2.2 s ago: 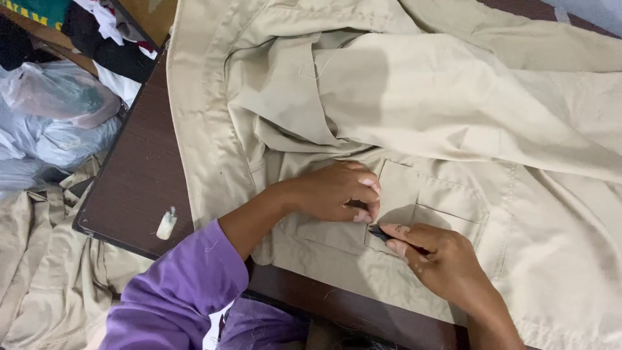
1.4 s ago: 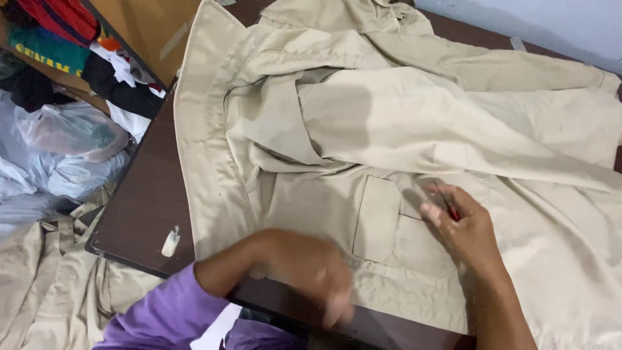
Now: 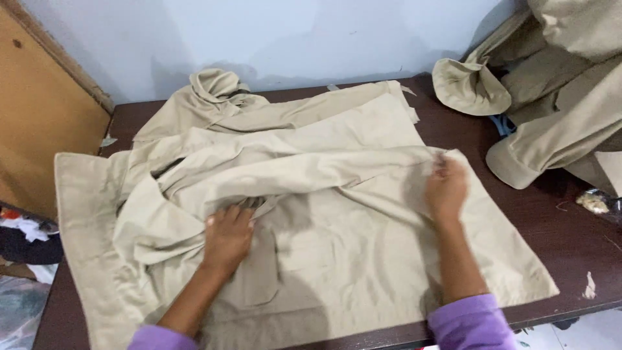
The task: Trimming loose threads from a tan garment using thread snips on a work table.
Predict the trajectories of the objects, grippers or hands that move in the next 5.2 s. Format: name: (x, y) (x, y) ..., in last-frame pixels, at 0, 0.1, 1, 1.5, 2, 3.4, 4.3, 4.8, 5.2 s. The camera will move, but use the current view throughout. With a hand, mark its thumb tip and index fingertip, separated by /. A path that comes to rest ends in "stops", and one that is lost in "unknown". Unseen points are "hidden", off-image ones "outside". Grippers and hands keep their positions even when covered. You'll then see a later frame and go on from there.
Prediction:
tan collared shirt: (301, 209) (297, 211) (294, 120) (283, 176) (272, 182) (251, 207) (255, 206) (254, 204) (261, 204)
black and red thread snips: (442, 165) (447, 165) (497, 166) (468, 256) (460, 273) (423, 292) (411, 298) (398, 290) (401, 292)
left hand: (252, 224)/(250, 212) (240, 233)/(243, 219) (166, 170)/(166, 177) (153, 256)/(157, 244) (324, 254)/(333, 257) (383, 287)/(390, 260) (378, 288)/(382, 280) stops
right hand: (431, 171)/(437, 159) (450, 178)/(467, 167) (470, 163)/(478, 168) (447, 265)/(452, 241) (441, 274)/(437, 259) (394, 287)/(399, 275) (394, 289)/(391, 288) (393, 296)/(391, 296) (391, 293)/(398, 294)

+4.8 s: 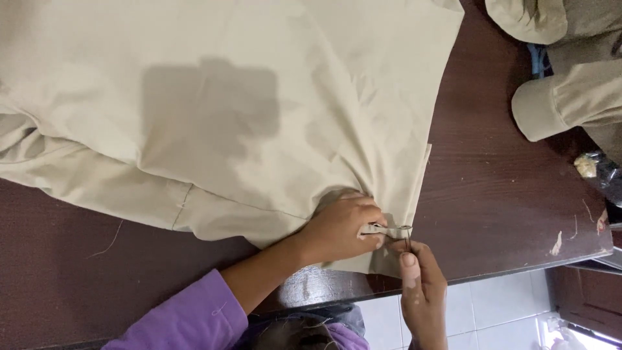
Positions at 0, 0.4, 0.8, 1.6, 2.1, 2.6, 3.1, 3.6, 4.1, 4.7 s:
tan collared shirt: (219, 107) (229, 108) (228, 111) (231, 113) (226, 114) stops
black and red thread snips: (408, 248) (403, 246) (448, 278) (418, 264) (419, 248) (420, 266) (405, 250) (410, 255) (409, 252) (414, 253)
left hand: (385, 240)/(385, 228) (384, 237)/(384, 227) (384, 239)/(383, 228) (378, 230)/(385, 226) (372, 222)/(374, 225) (377, 229)/(385, 224) (377, 229)/(385, 226) (381, 225)/(380, 231) (381, 220)/(382, 225) (386, 222)/(383, 230)
right hand: (404, 256)/(394, 250) (393, 247)/(397, 246) (414, 277)/(426, 271) (401, 265)/(402, 256) (393, 247)/(391, 249) (403, 272)/(407, 254) (396, 254)/(400, 244) (401, 257)/(404, 250) (387, 246)/(389, 233) (391, 247)/(394, 230)

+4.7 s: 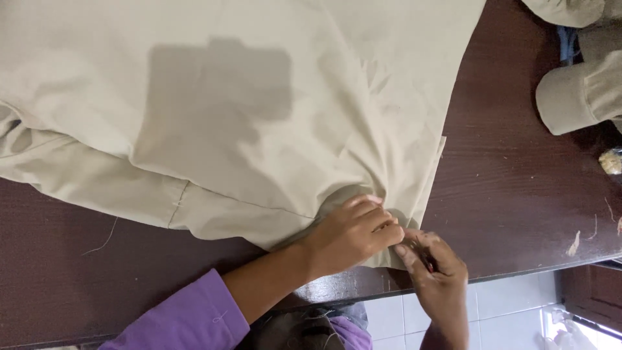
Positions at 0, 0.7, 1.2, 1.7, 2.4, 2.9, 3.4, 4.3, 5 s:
tan collared shirt: (224, 112) (230, 110) (227, 108) (243, 92) (257, 93) (252, 91) (231, 91) (221, 79) (213, 75)
black and red thread snips: (424, 259) (420, 262) (427, 257) (443, 263) (440, 298) (428, 278) (432, 290) (397, 269) (424, 248)
left hand: (395, 226)/(391, 235) (388, 220)/(385, 235) (398, 231)/(393, 239) (403, 229)/(397, 236) (402, 229)/(395, 233) (398, 216)/(392, 225) (387, 206)/(394, 197) (367, 197)/(390, 193) (386, 214)/(387, 191)
right hand: (399, 251)/(403, 233) (402, 249)/(400, 247) (403, 248)/(400, 251) (415, 255)/(417, 262) (411, 294)/(419, 310) (395, 266)/(405, 262) (401, 280)/(415, 292) (397, 271)/(378, 250) (403, 231)/(406, 208)

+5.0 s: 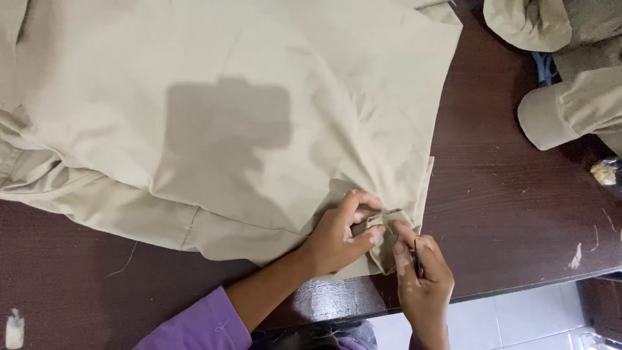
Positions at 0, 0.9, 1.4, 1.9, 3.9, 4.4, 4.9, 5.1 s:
tan collared shirt: (224, 117) (222, 124) (270, 105) (262, 127) (284, 105) (238, 50) (255, 92) (275, 91)
black and red thread snips: (417, 262) (425, 260) (405, 202) (387, 148) hidden hidden (302, 128) (230, 162)
left hand: (380, 231)/(380, 211) (378, 241)/(396, 208) (301, 278)/(310, 267) (119, 261)/(133, 232) outside outside (167, 222)/(146, 185) (177, 212)/(161, 170)
right hand: (397, 246)/(398, 225) (401, 253)/(414, 231) unknown

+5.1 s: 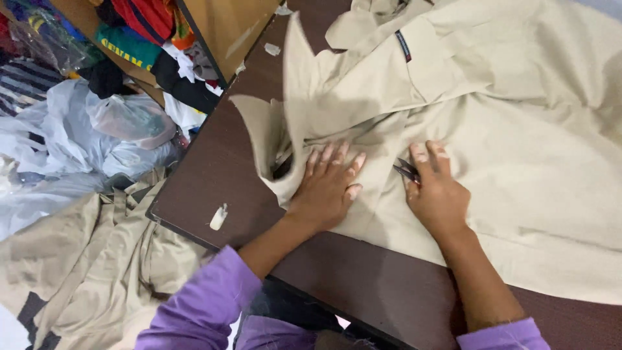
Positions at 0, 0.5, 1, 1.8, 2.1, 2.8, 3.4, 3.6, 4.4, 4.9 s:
tan collared shirt: (476, 136) (457, 146) (452, 162) (457, 157) (478, 151) (463, 192) (437, 199) (440, 200) (453, 161) (428, 183)
black and red thread snips: (409, 172) (424, 201) (382, 217) (383, 209) (414, 202) (501, 275) outside outside outside outside
left hand: (361, 188)/(365, 156) (369, 220)/(362, 210) (369, 203)/(365, 202) (365, 215)/(360, 218) (330, 300)/(318, 299) (300, 254)/(291, 254) (377, 167)/(363, 144) (359, 149)/(357, 153) (270, 157)/(268, 154) (407, 265)/(395, 257)
right hand: (414, 182)/(412, 143) (407, 202)/(418, 192) (389, 220)/(388, 216) (388, 214)/(385, 213) (400, 205)/(398, 183) (501, 284)/(517, 256) outside outside outside outside

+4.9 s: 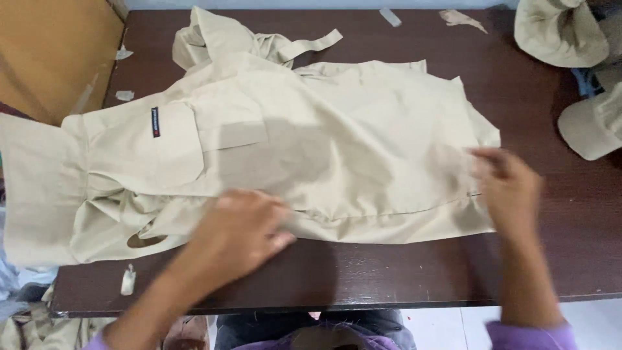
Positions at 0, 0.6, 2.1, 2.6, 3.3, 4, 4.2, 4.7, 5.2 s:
tan collared shirt: (282, 156) (272, 167) (249, 160) (286, 151) (280, 153) (296, 168) (297, 168) (281, 153) (273, 160)
black and red thread snips: (499, 182) (412, 155) (417, 210) (430, 227) (462, 233) (412, 227) (411, 232) (403, 191) (295, 124)
left hand: (294, 235)/(285, 233) (309, 239)/(304, 213) (316, 252)/(295, 211) (358, 252)/(352, 223) (400, 223)/(401, 214) (402, 207)/(395, 210) (402, 208)/(398, 210) (293, 236)/(292, 233) (233, 215)/(225, 206)
right hand: (477, 172)/(472, 152) (412, 156)/(410, 136) (403, 216)/(393, 231) (408, 223)/(403, 215) (441, 218)/(431, 248) (417, 235)/(419, 217) (416, 241)/(415, 221) (380, 188)/(368, 174) (305, 135)/(295, 109)

